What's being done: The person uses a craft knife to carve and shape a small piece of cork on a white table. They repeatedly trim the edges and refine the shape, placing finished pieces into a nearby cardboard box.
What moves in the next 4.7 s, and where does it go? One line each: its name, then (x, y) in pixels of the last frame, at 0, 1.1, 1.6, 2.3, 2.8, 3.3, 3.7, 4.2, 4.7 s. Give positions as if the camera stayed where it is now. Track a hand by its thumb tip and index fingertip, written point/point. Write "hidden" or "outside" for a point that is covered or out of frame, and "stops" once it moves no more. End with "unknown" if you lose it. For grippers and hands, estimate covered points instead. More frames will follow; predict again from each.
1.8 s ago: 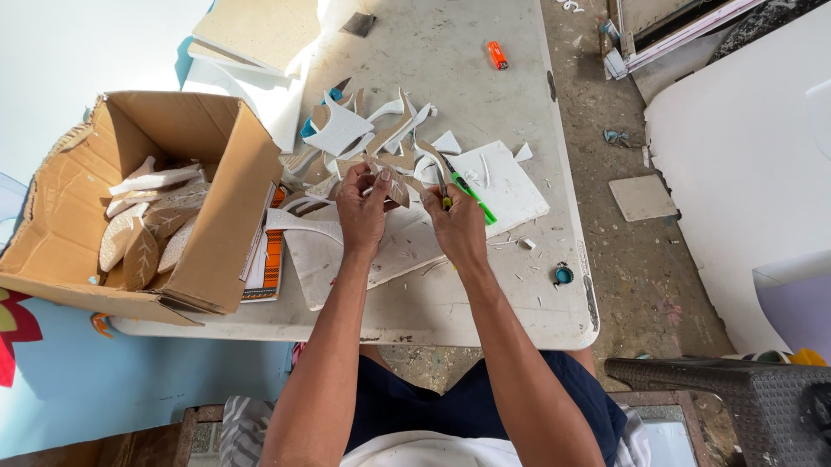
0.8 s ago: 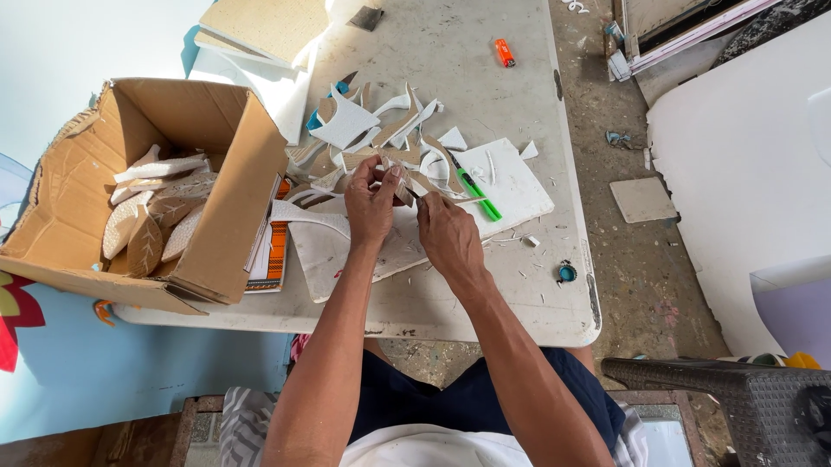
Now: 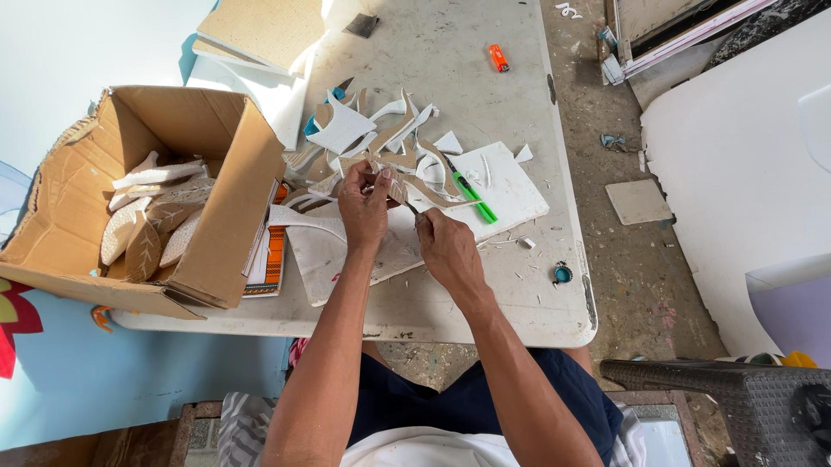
yellow craft knife: (418, 215) (414, 210) (432, 209) (434, 198) (438, 228) (421, 194) stops
left hand: (386, 168)/(381, 165) (378, 170)/(367, 171) (382, 165)/(372, 165) (395, 169)/(393, 169) (394, 174)/(394, 173) (400, 179)/(395, 173) stops
right hand: (427, 221)/(424, 234) (419, 224)/(418, 218) (404, 197)/(413, 194) (411, 187)/(410, 193) (426, 174)/(410, 194) (425, 196)/(420, 208) (423, 198)/(418, 211) stops

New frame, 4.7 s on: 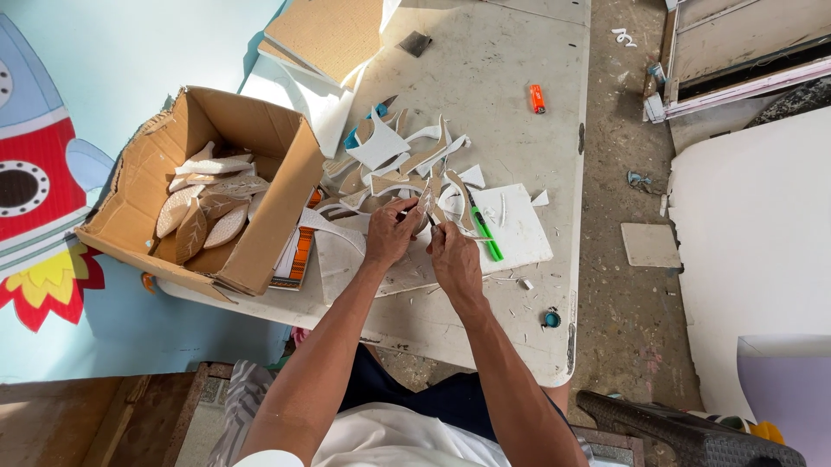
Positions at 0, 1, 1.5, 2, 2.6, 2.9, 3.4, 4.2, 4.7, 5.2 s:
yellow craft knife: (434, 226) (447, 222) (448, 230) (444, 232) (448, 229) (445, 240) (461, 249) (510, 187) (453, 212) (449, 209)
leaf-shaped piece with carved veins: (427, 201) (426, 199) (409, 189) (328, 202) (201, 223) stops
ribbed tan and white cork piece: (379, 144) (379, 144) (379, 144) (379, 144) (361, 111) (381, 146) (442, 209) (435, 224) (435, 230) (432, 231)
left hand: (419, 208)/(417, 202) (418, 205)/(413, 198) (405, 190)/(402, 180) (179, 130)/(125, 99) (342, 119)/(365, 120) (368, 145)/(373, 145) (430, 220)/(427, 204) (426, 211)/(429, 211) stops
right hand: (438, 230)/(432, 243) (424, 214)/(431, 217) (428, 216)/(432, 218) (428, 219)/(431, 214) (432, 220)/(432, 215) (440, 227)/(432, 211) (457, 215)/(458, 205) (511, 210)/(517, 181) (461, 223)/(457, 211) (464, 222)/(457, 218)

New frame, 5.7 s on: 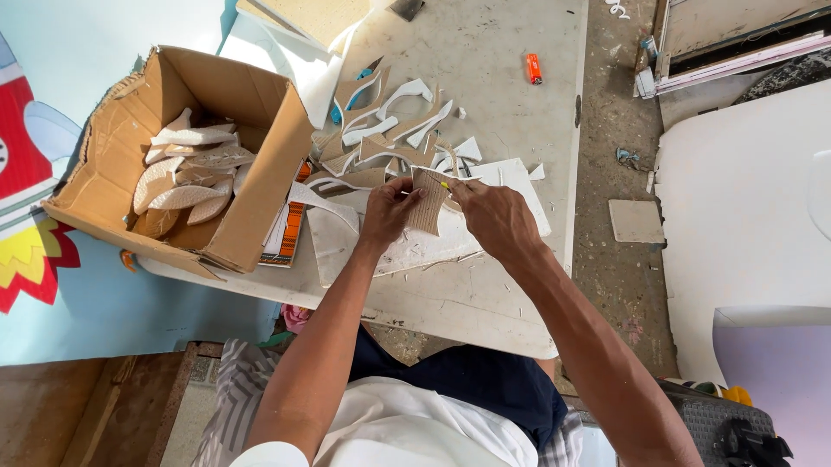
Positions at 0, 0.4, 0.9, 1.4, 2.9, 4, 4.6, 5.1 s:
yellow craft knife: (444, 185) (440, 183) (438, 184) (441, 189) (442, 196) (442, 215) (432, 215) (432, 234)
ribbed tan and white cork piece: (426, 204) (425, 201) (425, 201) (425, 204) (427, 190) (418, 180) (410, 180) (410, 183)
left hand: (429, 191)/(428, 189) (426, 189)/(426, 187) (426, 191)/(424, 188) (426, 192)/(426, 188) (424, 193)/(417, 189) (422, 188)/(410, 183) (414, 181)/(403, 178) (412, 180)/(402, 175)
right hand: (461, 196)/(453, 191) (459, 196)/(453, 192) (456, 196)/(454, 200) (464, 200)/(455, 196) (451, 207)/(451, 204) (449, 230)/(447, 222) (436, 228)/(436, 220) (435, 250)/(434, 240)

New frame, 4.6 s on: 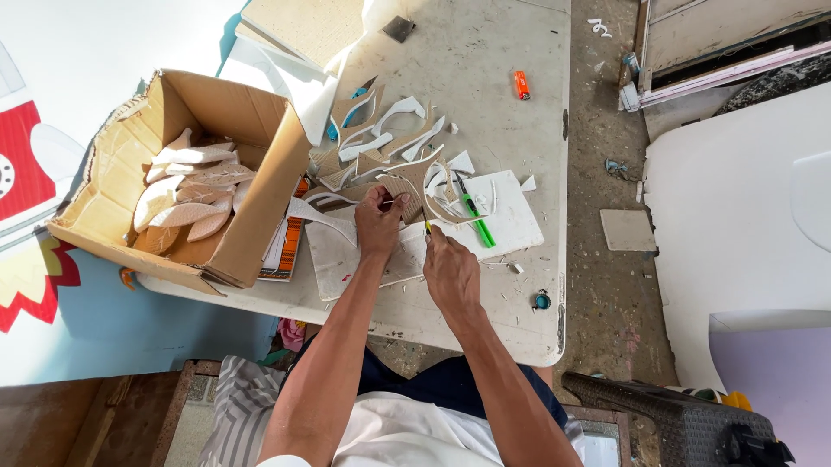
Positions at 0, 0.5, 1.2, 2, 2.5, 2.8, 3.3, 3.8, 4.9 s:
yellow craft knife: (427, 227) (428, 245) (455, 216) (430, 195) (433, 201) (450, 206) (442, 211) (435, 203) (452, 201)
ribbed tan and white cork piece: (405, 193) (406, 196) (408, 206) (417, 213) (416, 213) (415, 210) (416, 211) (415, 209) (410, 198)
left hand: (409, 194)/(399, 192) (407, 194)/(397, 189) (402, 194)/(406, 191) (411, 202)/(415, 200) (410, 202)/(415, 200) (409, 199)/(413, 199) (410, 201)/(414, 197) (409, 201)/(414, 198) (406, 200)/(390, 176)
right hand: (432, 239)/(431, 231) (432, 260)/(430, 251) (461, 228)/(460, 215) (433, 202)/(436, 209) (443, 206)/(440, 211) (450, 212)/(458, 209) (447, 209)/(444, 220) (442, 202)/(439, 218) (434, 212)/(444, 204)

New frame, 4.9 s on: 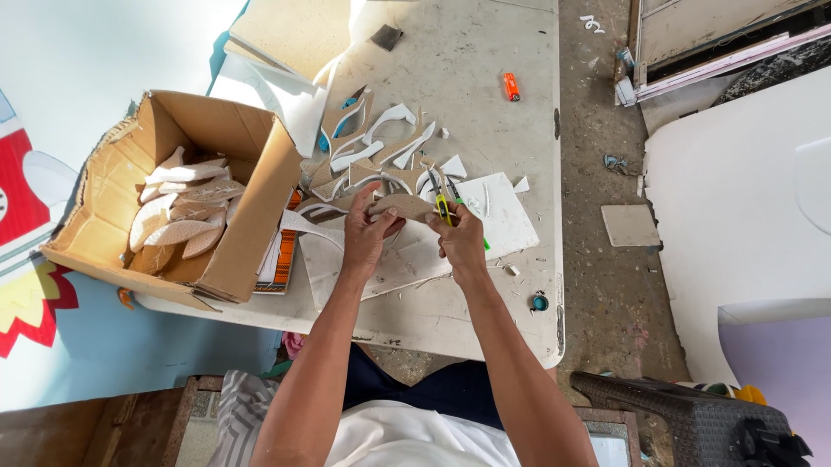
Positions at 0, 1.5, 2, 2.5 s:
yellow craft knife: (443, 208) (417, 200) (418, 209) (418, 218)
ribbed tan and white cork piece: (401, 206) (408, 221) stops
left hand: (396, 209)/(380, 185) (405, 207)/(405, 199) (404, 206)/(403, 200) (399, 207)/(398, 199)

